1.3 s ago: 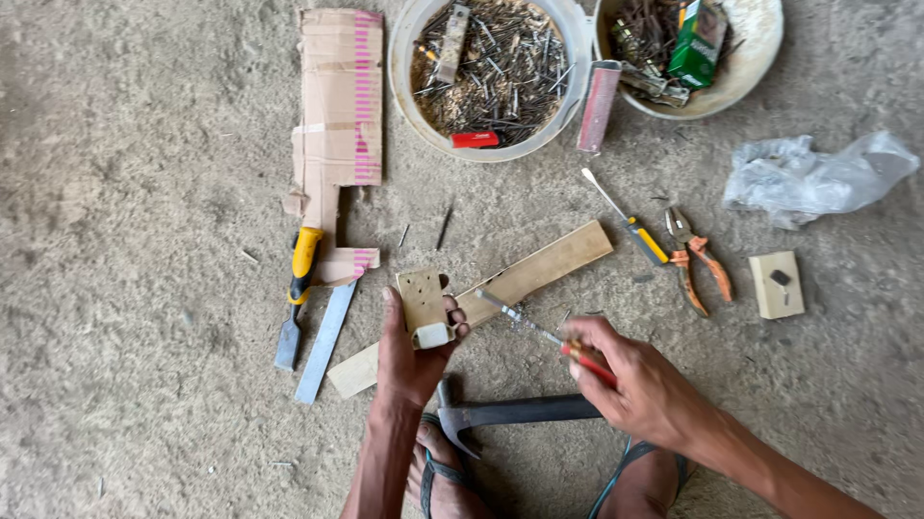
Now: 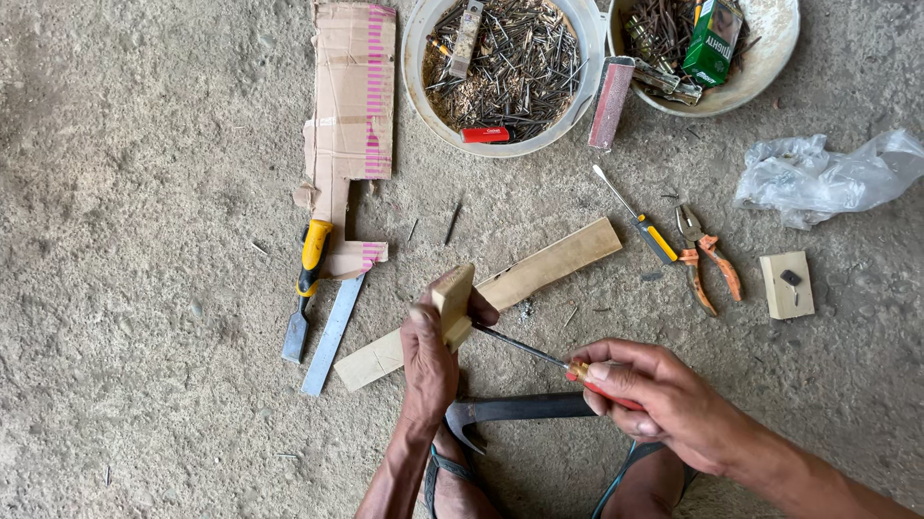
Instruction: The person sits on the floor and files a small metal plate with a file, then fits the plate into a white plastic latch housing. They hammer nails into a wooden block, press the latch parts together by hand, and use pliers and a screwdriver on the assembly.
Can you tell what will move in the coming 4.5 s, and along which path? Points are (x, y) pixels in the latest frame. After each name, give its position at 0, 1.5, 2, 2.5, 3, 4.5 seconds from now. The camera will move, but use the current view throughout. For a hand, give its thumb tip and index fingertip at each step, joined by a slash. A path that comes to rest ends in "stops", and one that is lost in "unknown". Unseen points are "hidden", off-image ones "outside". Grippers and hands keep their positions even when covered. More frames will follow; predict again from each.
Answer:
red-handled screwdriver: (566, 368) (531, 390) (523, 374) (511, 375) (512, 374) (514, 347)
small wooden block with holes: (453, 300) (418, 336) (385, 335) (379, 338) (386, 337) (395, 326)
white plastic latch housing: (458, 333) (438, 362) (416, 355) (409, 358) (411, 359) (420, 351)
left hand: (417, 317)/(471, 277) (390, 342)/(446, 330) (351, 363)/(409, 315) (345, 359)/(403, 320) (354, 348)/(410, 318) (367, 343)/(412, 312)
right hand: (599, 372)/(570, 367) (539, 403)/(515, 383) (545, 358)/(520, 358) (534, 375)/(512, 380) (538, 374)/(515, 384) (523, 362)/(534, 350)

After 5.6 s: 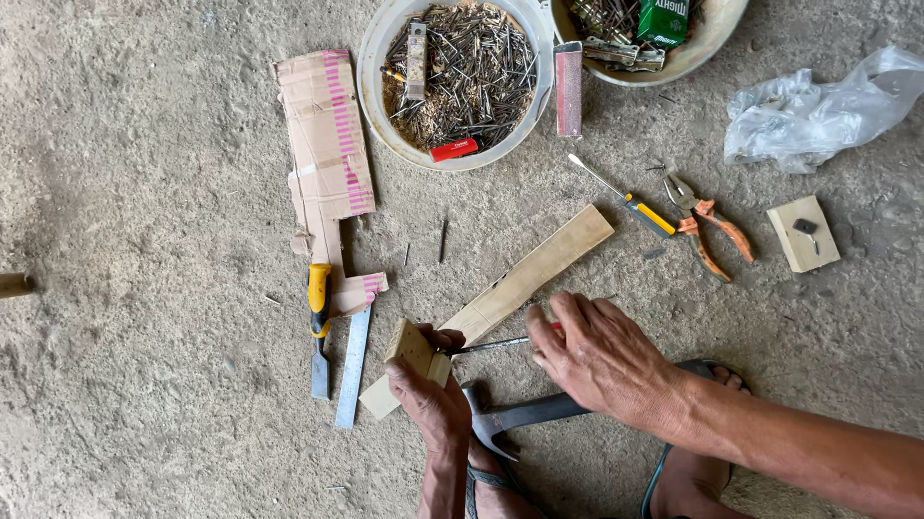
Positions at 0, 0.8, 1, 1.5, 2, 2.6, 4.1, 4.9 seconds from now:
red-handled screwdriver: (531, 337) (524, 348) (530, 347) (531, 345) (545, 352) (562, 352) (611, 303) (611, 303)
small wooden block with holes: (411, 349) (413, 346) (417, 344) (422, 341) (434, 348) (440, 340) (467, 319) (443, 309)
white plastic latch housing: (439, 369) (441, 365) (445, 365) (450, 362) (458, 365) (463, 360) (499, 355) (536, 305)
left hand: (388, 374)/(429, 331) (387, 370)/(430, 326) (393, 371)/(433, 325) (395, 364)/(439, 325) (417, 371)/(451, 327) (424, 361)/(456, 320) (434, 323)/(488, 311) (462, 310)/(440, 303)
right hand: (546, 351)/(544, 320) (555, 340)/(537, 329) (540, 361)/(542, 334) (538, 353)/(544, 336) (542, 357)/(550, 351) (535, 354)/(539, 357) (514, 362)/(496, 342) (558, 312)/(531, 310)

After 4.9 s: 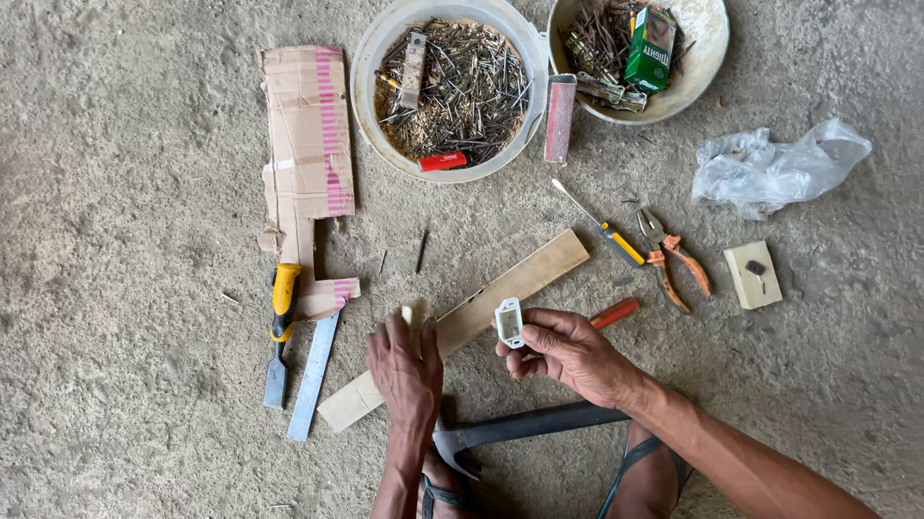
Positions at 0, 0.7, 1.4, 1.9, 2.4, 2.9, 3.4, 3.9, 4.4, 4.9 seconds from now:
red-handled screwdriver: (591, 326) (591, 326) (591, 326) (591, 326) (585, 331) (578, 327) (609, 356) (559, 339) (574, 335) (544, 307)
small wooden block with holes: (414, 320) (390, 319) stops
white plastic latch housing: (508, 323) (498, 334) (497, 343) (491, 342) (456, 341) (479, 326) (496, 327) (502, 330) (502, 335) (507, 344)
small dark square magnet plate: (508, 323) hidden hidden hidden hidden hidden hidden hidden hidden (488, 325)
left hand: (430, 323)/(408, 313) (502, 369)/(498, 348) (480, 357)/(491, 359) (477, 350)/(486, 338) (479, 351)/(459, 327) (492, 330)/(475, 310) (507, 334)/(494, 310) (513, 338)/(502, 315) (513, 342)/(506, 319) (495, 341)/(509, 323)
right hand: (530, 331)/(502, 328) (513, 346)/(503, 344) (522, 341)/(501, 318) (509, 343)/(493, 340) (596, 333)/(580, 302) (557, 342)/(555, 305) (581, 358)/(596, 324) (551, 346)/(537, 317) (554, 345)/(556, 314) (537, 339)/(525, 314)

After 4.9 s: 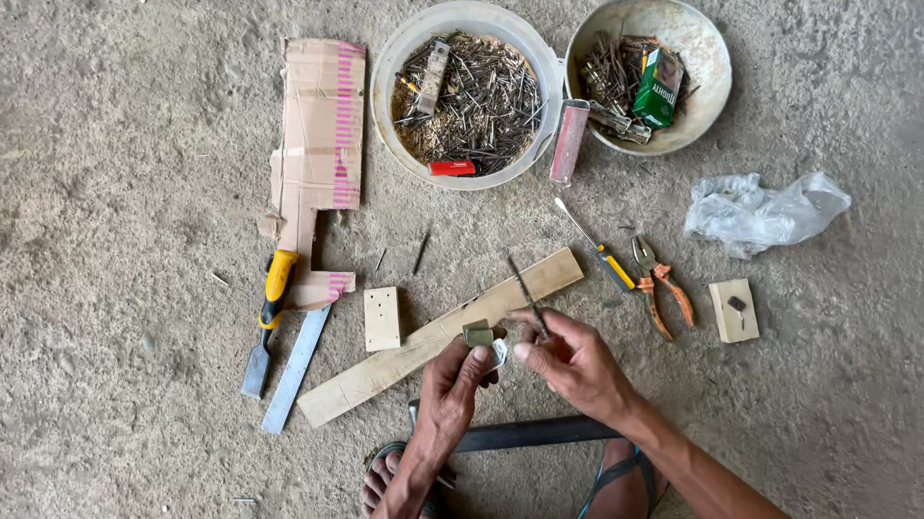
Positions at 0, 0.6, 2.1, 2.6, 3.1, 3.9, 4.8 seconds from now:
red-handled screwdriver: (539, 320) (537, 322) (548, 394) (553, 389) (553, 374) (553, 357) (540, 345)
white plastic latch housing: (494, 355) (489, 354) (443, 344) (443, 354) (446, 355) (429, 357) (438, 319)
claw hammer with black handle: (534, 432) (534, 432) (534, 432) (534, 432) (534, 432) (534, 432) (542, 373)
small dark square magnet plate: (478, 334) (488, 265) stops
left hand: (482, 350)/(497, 335) (495, 373)/(495, 338) (447, 358)/(450, 327) (446, 364)/(430, 343) (451, 369)/(446, 355) (434, 368)/(430, 361) (444, 339)/(439, 325)
right hand: (524, 353)/(514, 327) (517, 350)/(508, 337) (562, 411)/(534, 383) (559, 401)/(551, 382) (548, 391)/(561, 370) (553, 374)/(563, 352) (566, 399)/(573, 387)

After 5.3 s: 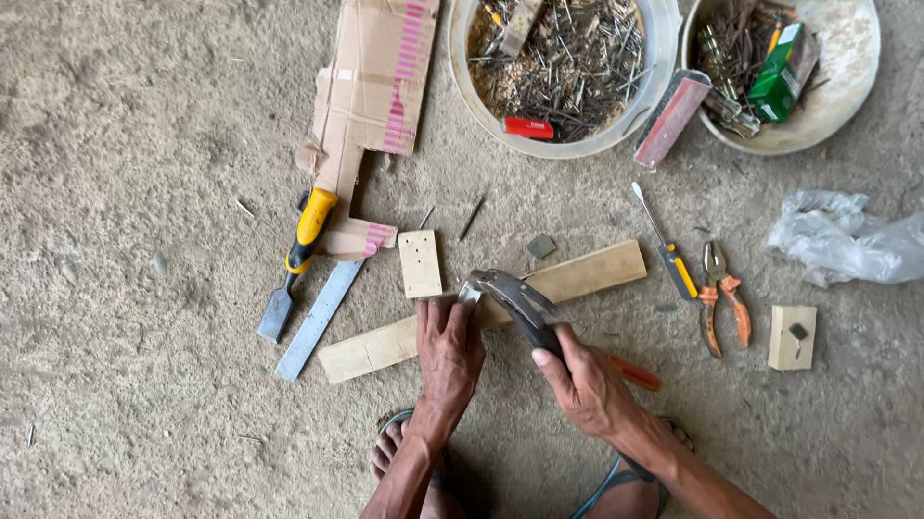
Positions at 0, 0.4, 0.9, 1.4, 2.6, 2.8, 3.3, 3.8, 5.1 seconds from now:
red-handled screwdriver: (615, 363) (615, 363) (615, 363) (615, 363) (615, 363) (615, 363) (615, 363) (615, 363) (591, 382)
white plastic latch housing: (469, 293) (469, 292) (474, 300) (478, 299) (480, 296) (478, 298) (476, 317) (468, 322) (476, 331)
claw hammer with black handle: (549, 342) (559, 351) (555, 346) (546, 346) (537, 339) (542, 351) (565, 355) (591, 445) (613, 454)
left hand: (474, 316)/(470, 304) (471, 317)/(470, 304) (474, 325)/(474, 308) (473, 325)/(475, 303) (471, 329)/(477, 302) (474, 331)/(478, 303) (466, 326)/(463, 327) (461, 341)/(462, 337) (477, 336)/(482, 307)
right hand: (541, 354)/(544, 337) (557, 365)/(562, 345) (560, 359)/(565, 338) (569, 366)/(575, 353) (555, 349)/(565, 331) (561, 359)/(573, 341) (579, 368)/(587, 339) (561, 448)/(554, 413) (566, 358)/(565, 343)

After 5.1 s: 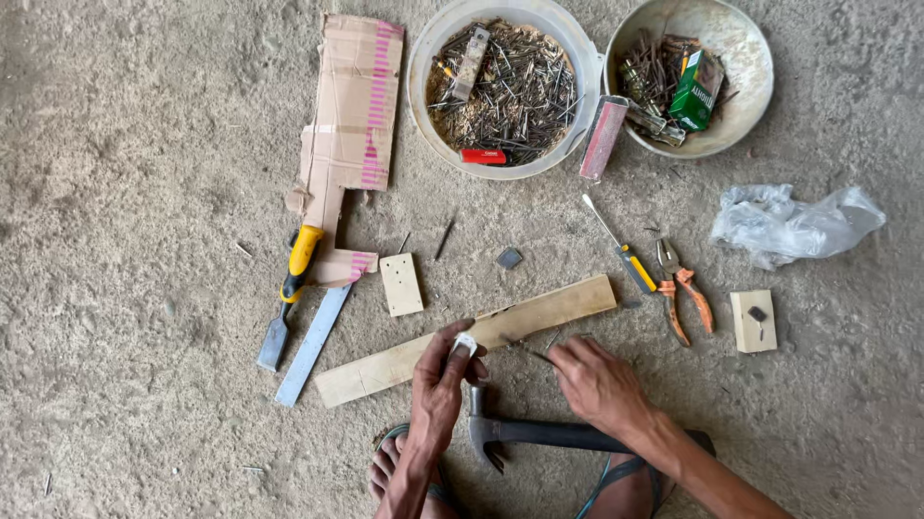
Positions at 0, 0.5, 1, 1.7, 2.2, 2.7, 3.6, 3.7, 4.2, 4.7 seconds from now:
red-handled screwdriver: (553, 362) (574, 361) (578, 395) (581, 405) (576, 408) (580, 381) (588, 381) (591, 387) (634, 366) (666, 349)
white plastic latch housing: (463, 346) (439, 365) (421, 384) (393, 392) (400, 399) (399, 394) (409, 389) (434, 366) (569, 360) (561, 359)
left hand: (464, 350)/(468, 323) (446, 363)/(454, 364) (409, 371)/(449, 359) (372, 368)/(416, 378) (380, 370)/(429, 383) (380, 370)/(430, 380) (396, 365)/(430, 368) (426, 359)/(446, 369) (503, 360)/(501, 341) (560, 377)/(559, 358)
right hand: (555, 367)/(553, 354) (563, 385)/(559, 364) (543, 443)/(524, 395) (545, 454)/(519, 411) (542, 432)/(526, 422) (523, 429)/(535, 386) (531, 422)/(535, 387) (540, 430)/(544, 400) (600, 413)/(613, 400) (614, 396)/(616, 386)

